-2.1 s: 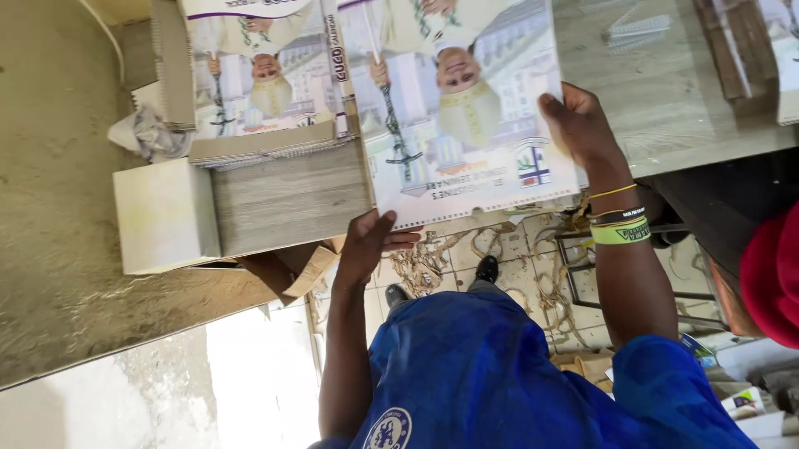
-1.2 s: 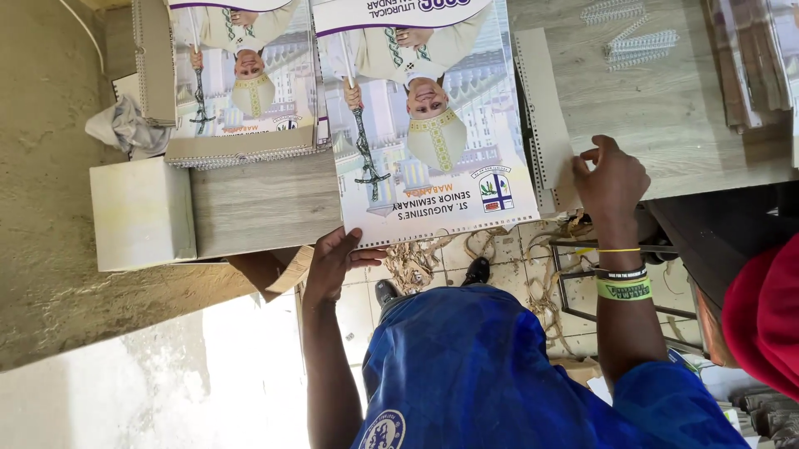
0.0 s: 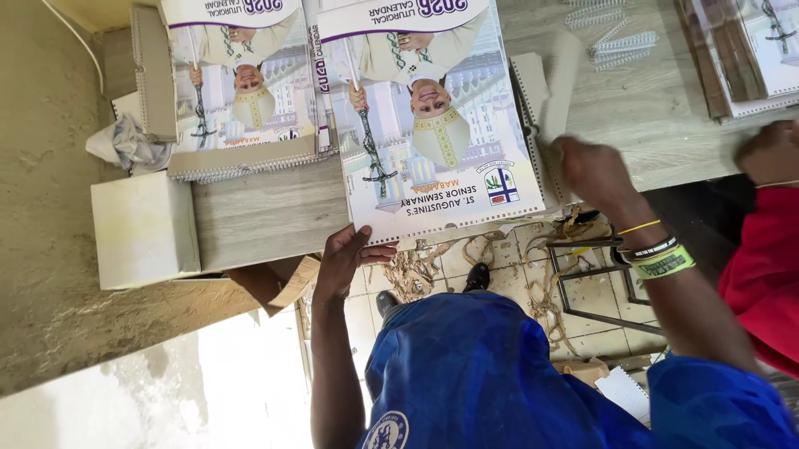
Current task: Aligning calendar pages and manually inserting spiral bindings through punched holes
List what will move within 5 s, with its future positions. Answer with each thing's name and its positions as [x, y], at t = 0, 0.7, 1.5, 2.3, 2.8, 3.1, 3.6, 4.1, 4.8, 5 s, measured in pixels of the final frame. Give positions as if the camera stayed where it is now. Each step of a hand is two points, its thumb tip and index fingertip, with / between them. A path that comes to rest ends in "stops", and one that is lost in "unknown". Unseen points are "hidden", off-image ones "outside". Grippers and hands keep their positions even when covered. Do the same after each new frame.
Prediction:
liturgical calendar with pope cover: [424, 87] [416, 108] [416, 118] [414, 123] [414, 103] [418, 93] [421, 96] [424, 96] [416, 103] [417, 110]
grey punched cardboard strip: [559, 97] [481, 176] [455, 213] [451, 213] [438, 212] stops
bunch of white spiral wires: [624, 50] [624, 50] [624, 50] [624, 50] [624, 50] [624, 50] [611, 89] [627, 65] [568, 86] [568, 86]
left hand: [368, 230]/[382, 232] [367, 234]/[374, 234] [355, 240]/[360, 248] [357, 240]/[363, 245] [352, 234]/[356, 239] [353, 234]/[358, 237] [351, 238]/[363, 242] [356, 234]/[362, 240] [346, 238]/[355, 244] [349, 237]/[355, 240]
right hand: [564, 159]/[556, 146] [560, 185]/[558, 180] [537, 196]/[535, 191] [536, 195]/[532, 191] [630, 96]/[619, 83] [627, 81]/[628, 29] [586, 97]/[602, 83] [624, 47]/[643, 54] [567, 150]/[574, 146] [615, 116]/[612, 125]

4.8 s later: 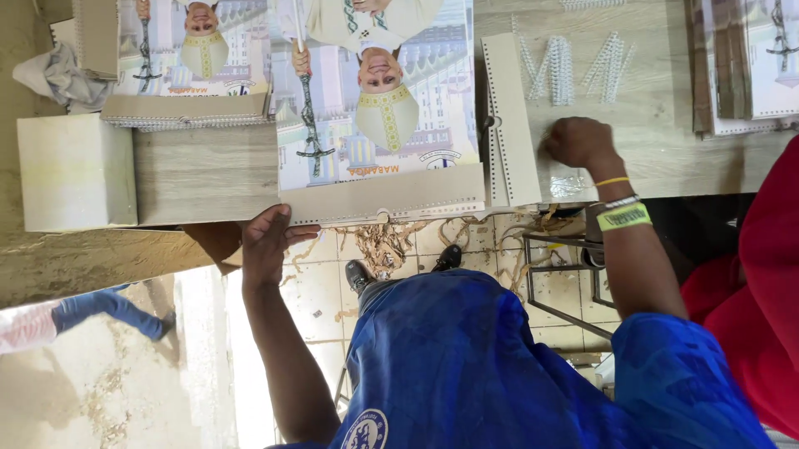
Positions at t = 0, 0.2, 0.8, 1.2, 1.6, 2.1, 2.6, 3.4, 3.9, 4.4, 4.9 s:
liturgical calendar with pope cover: [375, 72] [369, 81] [348, 130] [355, 127] [350, 118] [339, 112] [359, 114] [362, 81] [369, 68] [365, 75] [372, 103]
grey punched cardboard strip: [382, 195] [382, 196] [369, 203] [377, 201] [374, 201] [367, 206] [381, 204] [381, 197] [382, 197] [377, 202] [386, 202]
white spiral binding wire: hidden [585, 140] [314, 231] [283, 245] [291, 243] [325, 227] [338, 223] [327, 220] [331, 221] [328, 225] [334, 225]
left hand: [283, 210]/[292, 217] [285, 210]/[292, 214] [287, 206]/[306, 208] [304, 208]/[321, 210] [305, 207]/[319, 210] [313, 221]/[315, 211] [305, 220]/[310, 212] [345, 212]/[353, 215] [339, 211]/[353, 223] [332, 216]/[345, 222] [387, 211]/[401, 223]
right hand: [545, 145]/[554, 141] [585, 118]/[582, 128] [321, 233]/[325, 227] [302, 229]/[304, 227] [308, 232]/[310, 229] [360, 231]/[359, 256] [380, 217]/[380, 222] [436, 262]/[426, 275] [634, 65]/[641, 73] [703, 36]/[693, 40] [431, 218]/[435, 220]

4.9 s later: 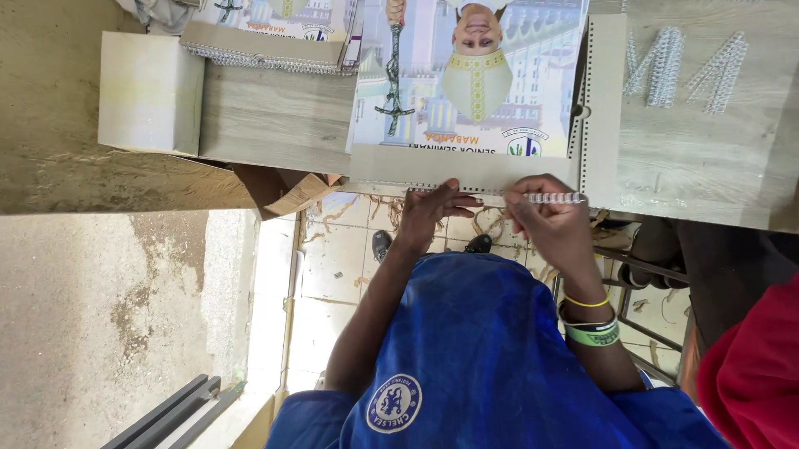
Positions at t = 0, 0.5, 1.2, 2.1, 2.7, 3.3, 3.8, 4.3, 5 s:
liturgical calendar with pope cover: [472, 60] [463, 66] [470, 56] outside outside outside stops
liturgical calendar with pope cover: hidden hidden hidden [523, 36] [523, 36] [496, 34] [500, 41] outside outside
grey punched cardboard strip: [461, 171] [462, 168] [462, 169] [285, 103] [251, 23] [248, 37] stops
white spiral binding wire: [402, 186] [398, 185] [399, 183] [206, 118] [199, 31] [195, 40] [195, 40] hidden hidden
white spiral binding wire: [549, 198] [506, 190] [517, 193] [342, 138] [292, 40] [280, 52] [280, 52] hidden hidden
left hand: [456, 181]/[467, 197] [471, 190]/[472, 195] [480, 197]/[472, 201] [224, 101]/[228, 124] [202, 15]/[203, 32] [402, 157]/[400, 141] [374, 110]/[377, 121] [316, 11]/outside [352, 64]/[365, 68]
right hand: [509, 196]/[511, 199] [528, 172]/[577, 162] [558, 179]/[547, 196] [348, 140]/[334, 159] [296, 29]/[300, 42] [309, 207]/[314, 204] [576, 117]/[515, 103] [575, 19]/outside [595, 83]/[606, 55]

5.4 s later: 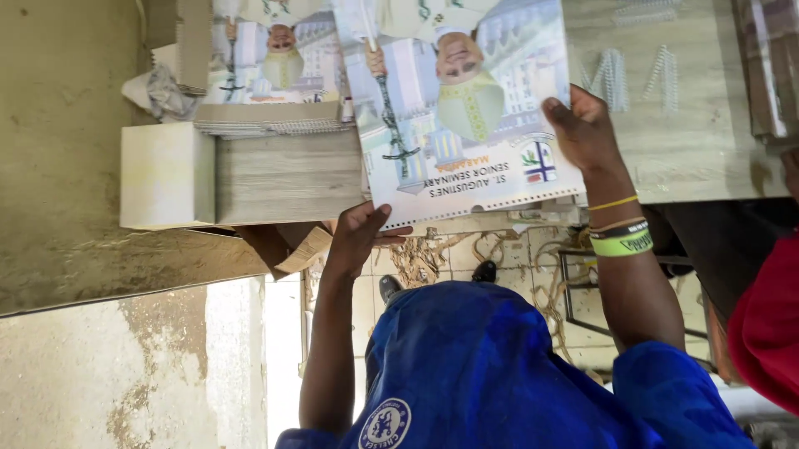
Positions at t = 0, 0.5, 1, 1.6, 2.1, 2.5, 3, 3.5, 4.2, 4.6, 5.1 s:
liturgical calendar with pope cover: [454, 60] [453, 92] [454, 90] [464, 98] [473, 102] [473, 102] [448, 93] [437, 88] [461, 91] [464, 85] [461, 82]
grey punched cardboard strip: hidden [574, 126] [578, 111] [499, 196] [473, 196] [477, 195] [467, 195] [466, 192] [475, 190] stops
white spiral binding wire: hidden hidden hidden hidden hidden hidden [668, 81] [647, 62] [564, 122] [545, 102] [463, 111]
left hand: [390, 209]/[395, 213] [385, 208]/[385, 218] [388, 208]/[395, 210] [387, 207]/[400, 207] [376, 213]/[372, 231] [380, 213]/[380, 223] [378, 211]/[383, 215] [376, 213]/[379, 209] [384, 209]/[390, 212] stops
right hand: [548, 103]/[538, 87] [586, 217]/[572, 185] [662, 145]/[635, 124] [589, 186]/[584, 180] [569, 190]/[562, 184] [566, 186]/[560, 182] [684, 115]/[682, 117] [691, 98]/[689, 93] [562, 122]/[564, 138] [530, 87]/[560, 108] [450, 120]/[459, 109]

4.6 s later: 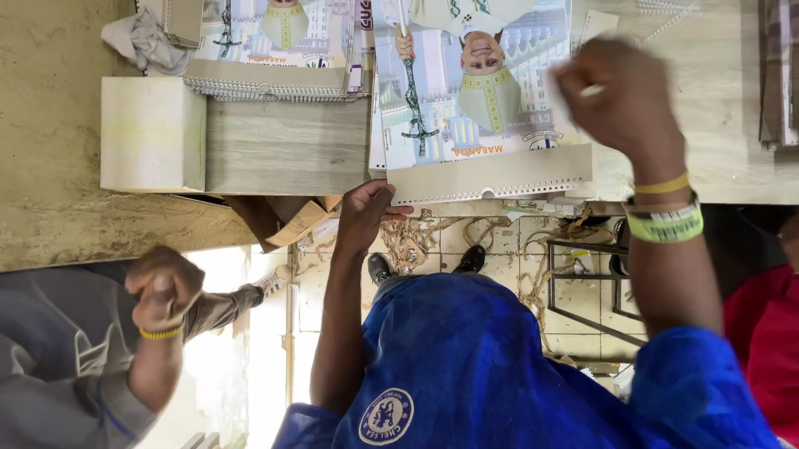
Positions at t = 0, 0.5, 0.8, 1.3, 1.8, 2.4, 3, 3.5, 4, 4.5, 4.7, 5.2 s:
liturgical calendar with pope cover: [477, 62] [470, 59] [476, 62] [470, 81] [468, 87] [478, 87] [472, 73] [470, 67] stops
white spiral binding wire: [574, 90] [485, 91] [414, 93] [432, 190] [426, 204] [445, 195] [441, 198] [430, 197] stops
white spiral binding wire: hidden hidden hidden hidden hidden hidden hidden [507, 34] [523, 57] [474, 42] [455, 35] [493, 28]
left hand: [393, 188]/[399, 191] [393, 188]/[400, 190] [395, 189]/[400, 196] [390, 184]/[402, 185] [392, 185]/[404, 186] [405, 196]/[405, 184] [421, 191]/[422, 196] [414, 191]/[419, 197] [431, 187]/[440, 201] stops
right hand: [558, 71]/[589, 97] [469, 100]/[479, 88] [418, 86]/[423, 88] [415, 192]/[422, 192] [417, 193]/[423, 194] [458, 190]/[457, 204] [446, 232]/[451, 253] [506, 17]/[513, 28] [526, 58]/[537, 48] [454, 59]/[454, 58] [460, 50]/[447, 38] outside/[495, 18]

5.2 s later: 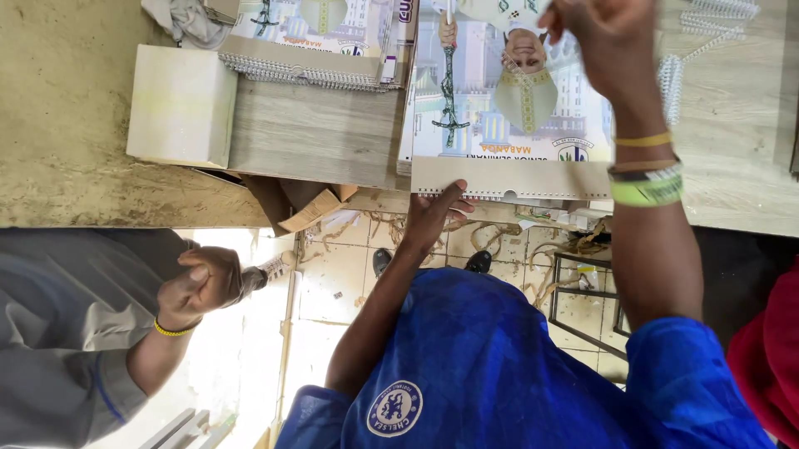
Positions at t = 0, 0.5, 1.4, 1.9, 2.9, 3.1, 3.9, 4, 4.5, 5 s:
liturgical calendar with pope cover: [514, 62] [522, 79] [531, 82] [538, 79] [352, 19] outside outside outside outside outside
grey punched cardboard strip: [514, 178] [519, 182] [519, 182] [523, 182] [353, 85] [286, 18] [286, 53] [300, 58] [305, 58] [317, 39]
white spiral binding wire: [462, 193] [461, 196] [463, 197] [469, 197] [280, 103] [226, 31] [249, 65] [264, 67] [262, 65] [278, 49]
white spiral binding wire: [549, 27] [588, 203] [569, 203] [572, 202] [416, 117] [338, 50] [321, 73] [341, 77] [343, 79] [354, 63]
left hand: [465, 184]/[470, 194] [507, 190]/[512, 202] [524, 211]/[514, 214] [530, 202]/[525, 204] [293, 93]/[291, 116] [243, 18]/[235, 41] outside/[257, 19] outside outside [545, 205]/[542, 177]
right hand: outside/[553, 18] [566, 201]/[555, 206] [558, 208]/[546, 214] [599, 190]/[589, 204] [434, 111]/[410, 142] [349, 40]/[348, 61] [330, 58]/[317, 77] [309, 95]/[295, 117] [412, 264]/[401, 271] [660, 186]/[648, 196]

